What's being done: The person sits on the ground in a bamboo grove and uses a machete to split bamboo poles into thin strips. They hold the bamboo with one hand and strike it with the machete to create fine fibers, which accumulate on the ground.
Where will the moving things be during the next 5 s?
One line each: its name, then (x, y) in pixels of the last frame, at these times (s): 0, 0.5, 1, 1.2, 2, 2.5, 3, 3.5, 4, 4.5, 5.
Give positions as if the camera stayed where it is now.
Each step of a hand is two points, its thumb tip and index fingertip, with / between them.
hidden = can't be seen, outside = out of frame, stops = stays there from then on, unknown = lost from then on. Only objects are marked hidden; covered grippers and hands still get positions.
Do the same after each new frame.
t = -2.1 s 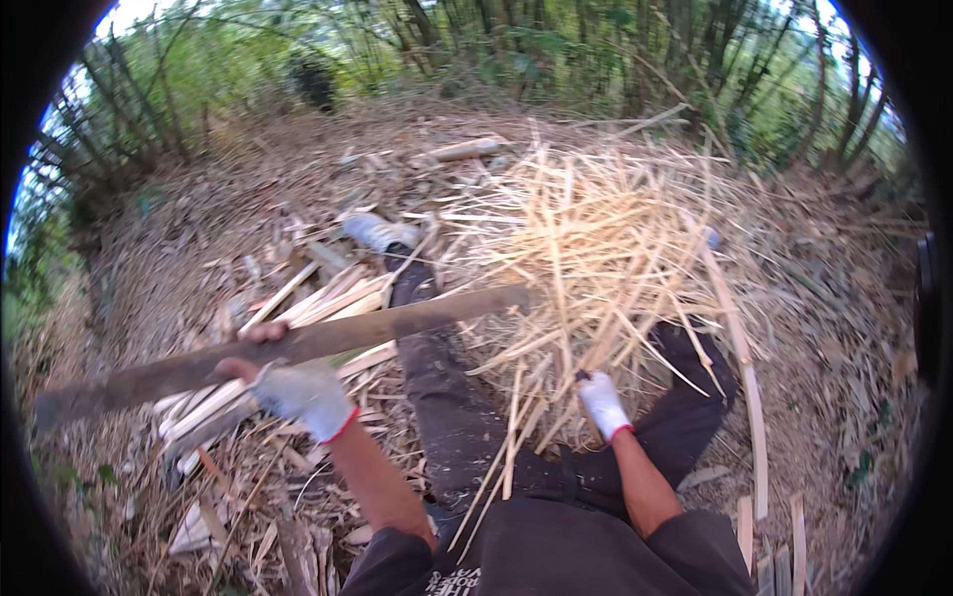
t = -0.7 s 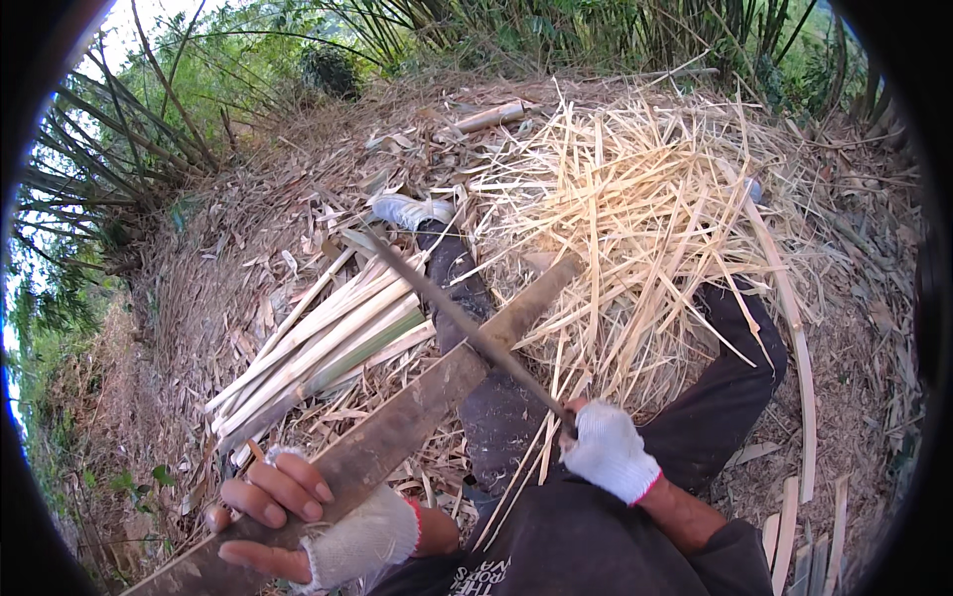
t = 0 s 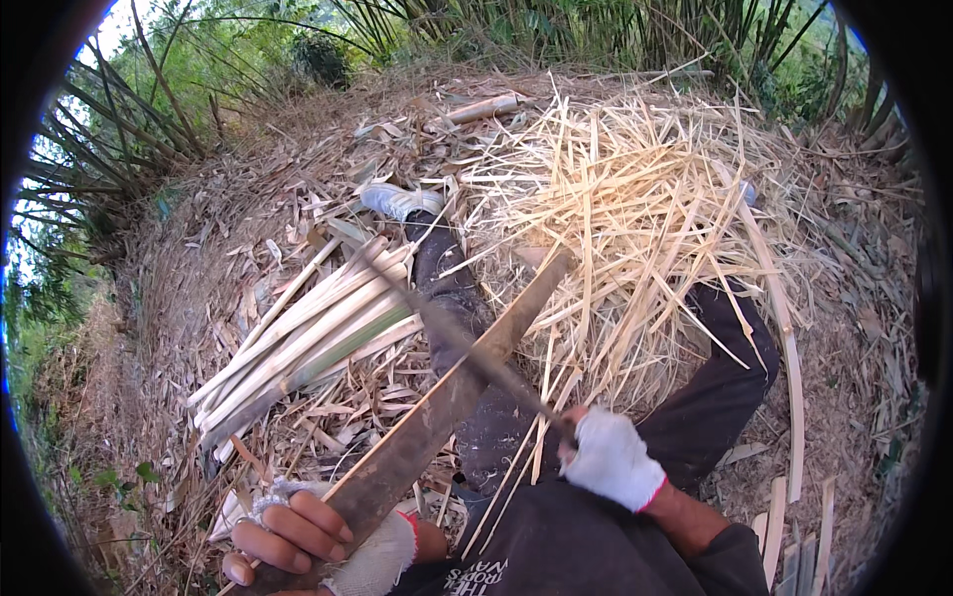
machete with wooden handle: (484, 359) (455, 406) (489, 353) (499, 361) (520, 353) (413, 423) (617, 294) (583, 304) (585, 307) (578, 276) (558, 274)
bamboo slat with dark brown outer skin: (427, 425) (420, 417) (409, 414) (407, 413) (411, 416) (424, 407) (375, 347) (394, 344) (404, 317) (411, 319) (421, 311)
left hand: outside/(243, 565) outside/(219, 540) outside/(207, 510) outside/(199, 502) outside/(215, 517) outside/(219, 533) (203, 446)/(217, 397) (276, 383)/(283, 385) (485, 272)/(475, 251) (520, 276)/(504, 279) (516, 290)/(502, 279)
right hand: (562, 450)/(567, 426) (554, 467)/(562, 445) (556, 456)/(565, 436) (553, 468)/(561, 448) (567, 436)/(574, 420) (538, 477)/(542, 447) (621, 360)/(624, 358) (597, 353)/(597, 357) (595, 367)/(599, 370) (591, 337)/(604, 336) (577, 326)/(587, 325)

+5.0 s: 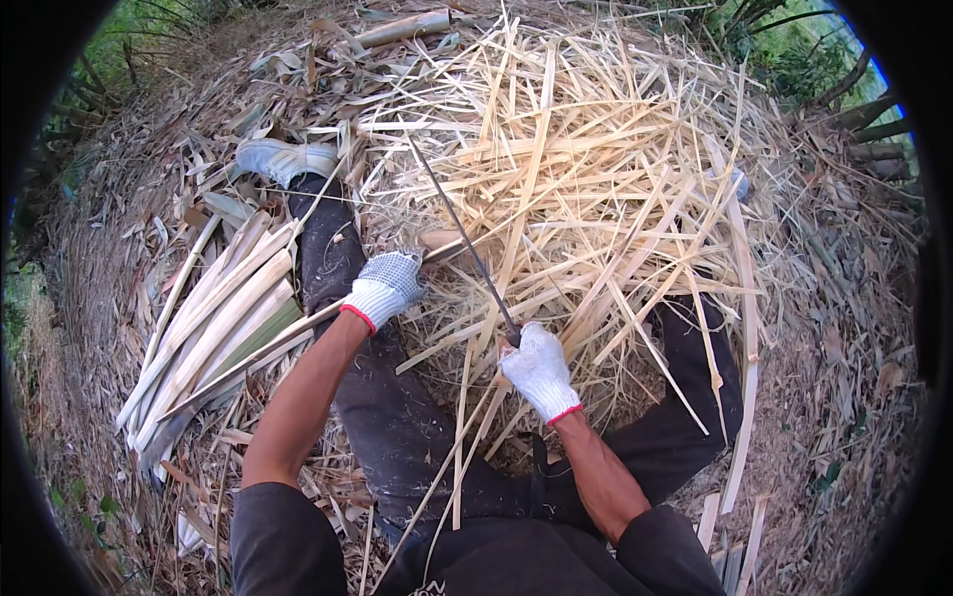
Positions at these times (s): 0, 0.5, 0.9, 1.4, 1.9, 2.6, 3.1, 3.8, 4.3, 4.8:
machete with wooden handle: (481, 268) (474, 263) (479, 270) (474, 252) (472, 235) (489, 269) (478, 241) (483, 275) (479, 260) (488, 282)
bamboo slat with dark brown outer skin: (310, 320) (311, 321) (311, 320) (311, 320) (313, 317) (311, 326) (311, 329) (309, 325) (309, 325) (293, 334)
left hand: (427, 284)/(410, 265) (424, 282)/(408, 265) (427, 276)/(410, 262) (425, 278)/(410, 259) (423, 282)/(410, 258) (435, 274)/(410, 258) (437, 280)/(422, 251) (435, 278)/(419, 256) (433, 276)/(414, 258) (391, 254)/(372, 243)

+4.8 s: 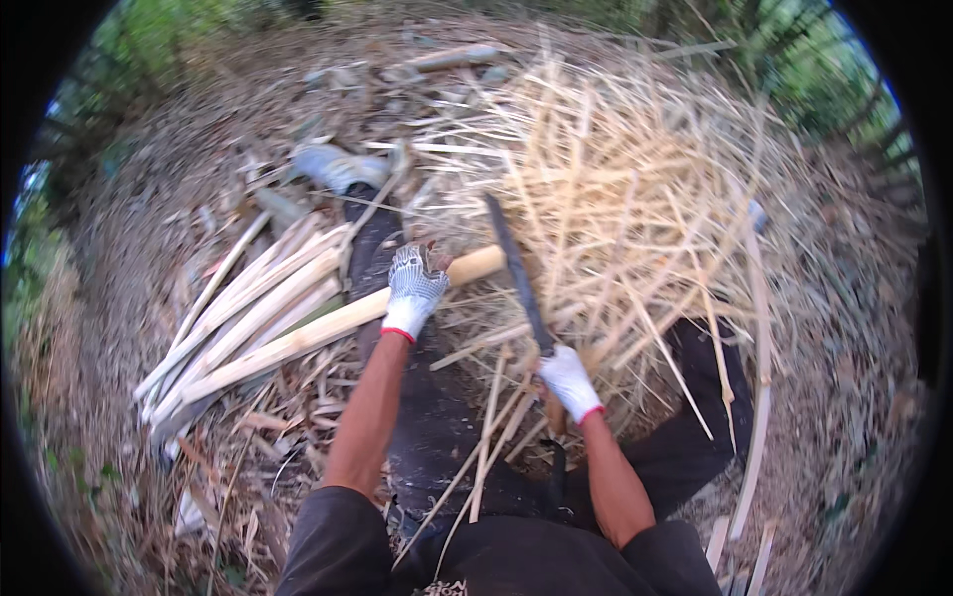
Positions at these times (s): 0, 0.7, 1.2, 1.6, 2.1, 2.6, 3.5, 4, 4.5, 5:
machete with wooden handle: (527, 298) (555, 286) (548, 297) (551, 304) (557, 311) (547, 303) (515, 270) (512, 266) (518, 246) (515, 282)
bamboo slat with dark brown outer skin: (340, 322) (287, 322) (38, 400) (293, 313) (317, 317) (334, 316) (341, 296) stops
left hand: (442, 261)/(425, 249) (244, 334)/(257, 325) unknown
right hand: (539, 362)/(541, 366) (567, 355)/(567, 357) (563, 354)/(562, 360) (553, 366)/(556, 370) (552, 372)/(557, 373) (550, 380)/(560, 383) (530, 353)/(542, 352) (531, 348)/(541, 346) (528, 345)/(538, 341) (532, 353)/(542, 349)

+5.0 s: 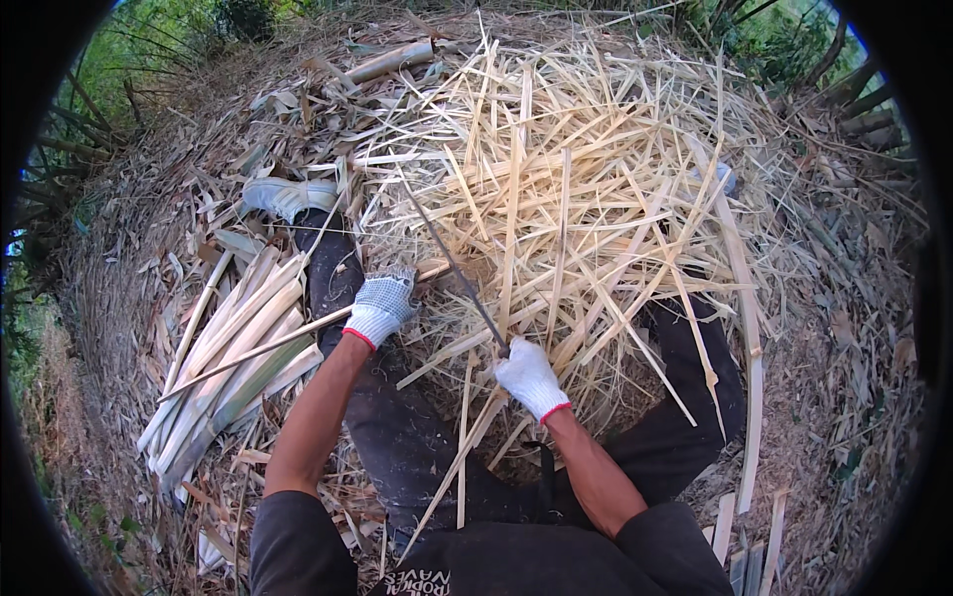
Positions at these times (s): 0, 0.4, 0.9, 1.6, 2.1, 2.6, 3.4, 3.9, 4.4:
machete with wooden handle: (468, 289) (478, 296) (470, 282) (471, 289) (473, 303) (470, 286) (468, 286) (488, 298) (480, 300)
bamboo slat with dark brown outer skin: (304, 331) (311, 339) (307, 334) (309, 333) (309, 333) (308, 330) (307, 331) (297, 332) (287, 386)
left hand: (422, 291)/(405, 282) (423, 300)/(408, 282) (413, 287)/(411, 272) (412, 287)/(410, 274) (416, 294)/(409, 277) (421, 304)/(410, 276) (420, 300)/(409, 275) (423, 284)/(411, 265) (446, 348)/(444, 324)
right hand: (497, 358)/(508, 352) (504, 363)/(514, 363) (491, 361)/(503, 355) (483, 361)/(498, 360) (485, 370)/(500, 365) (484, 367)/(499, 363) (482, 363)/(499, 363) (504, 363)/(515, 368) (489, 335)/(495, 308)

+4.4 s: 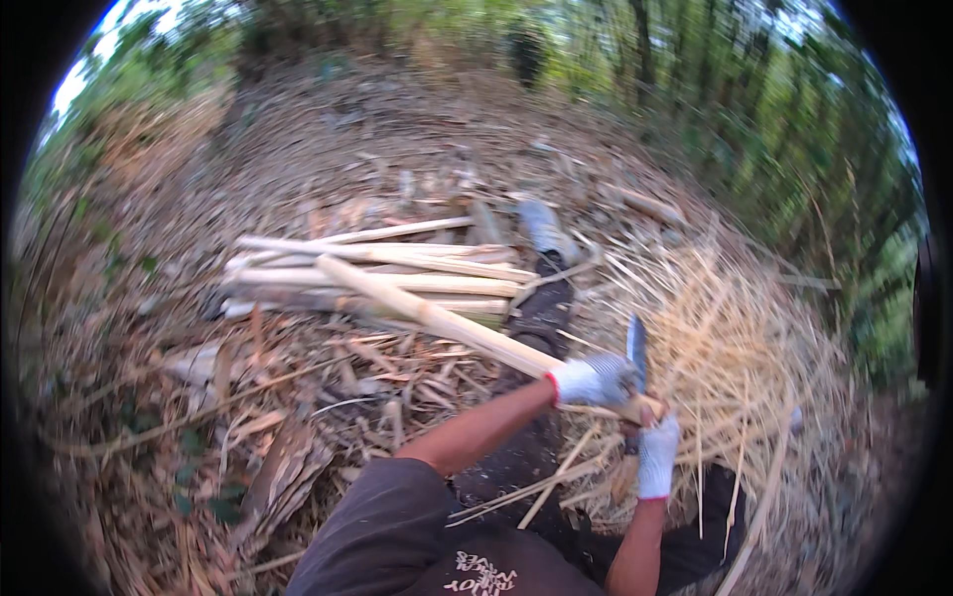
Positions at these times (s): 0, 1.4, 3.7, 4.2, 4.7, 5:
bamboo slat with dark brown outer skin: (484, 340) (362, 251) (351, 254) (357, 269) hidden hidden
left hand: (618, 397)/(622, 384) (374, 314)/(379, 319) (388, 250)/(397, 256) (384, 267)/(381, 281) (535, 331)/(534, 323) (525, 361)/(532, 337)
right hand: (644, 407)/(649, 397) (642, 469)/(636, 465) (750, 515)/(761, 509) (739, 527)/(745, 531) (721, 547)/(732, 541) outside

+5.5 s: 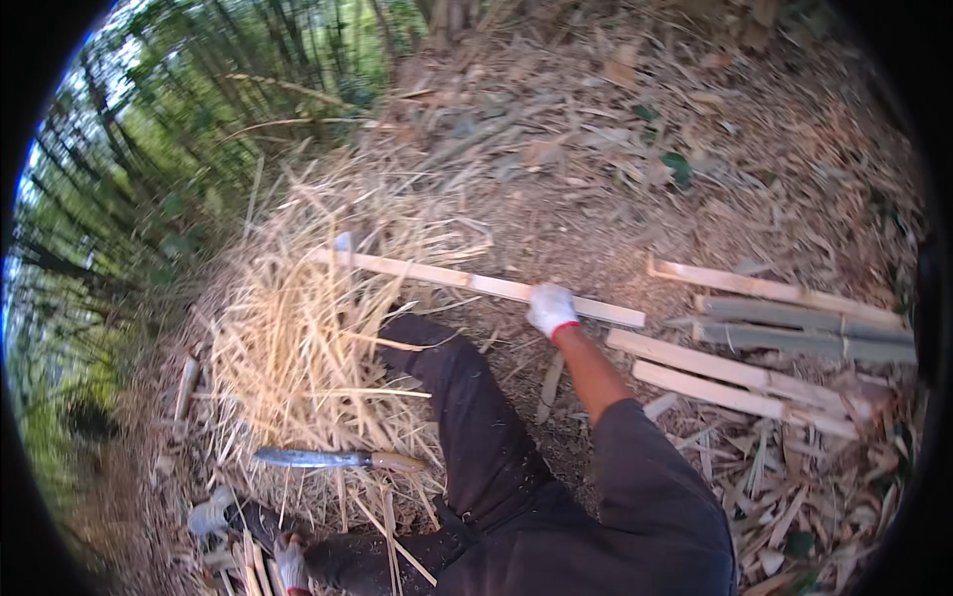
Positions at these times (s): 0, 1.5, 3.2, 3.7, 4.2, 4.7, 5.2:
machete with wooden handle: (337, 459) (337, 459) (341, 448) (325, 407) (265, 500) outside (289, 563)
bamboo slat with gray-green outer skin: (476, 283) (261, 449) hidden outside outside outside outside
left hand: (293, 534)/(290, 531) (316, 538)/(271, 537) unknown
right hand: (537, 306)/(538, 293) (243, 445)/(263, 464) (384, 441)/(390, 445) (401, 441)/(401, 421) (352, 528)/(341, 511) outside/(363, 591) (377, 557)/(371, 548)

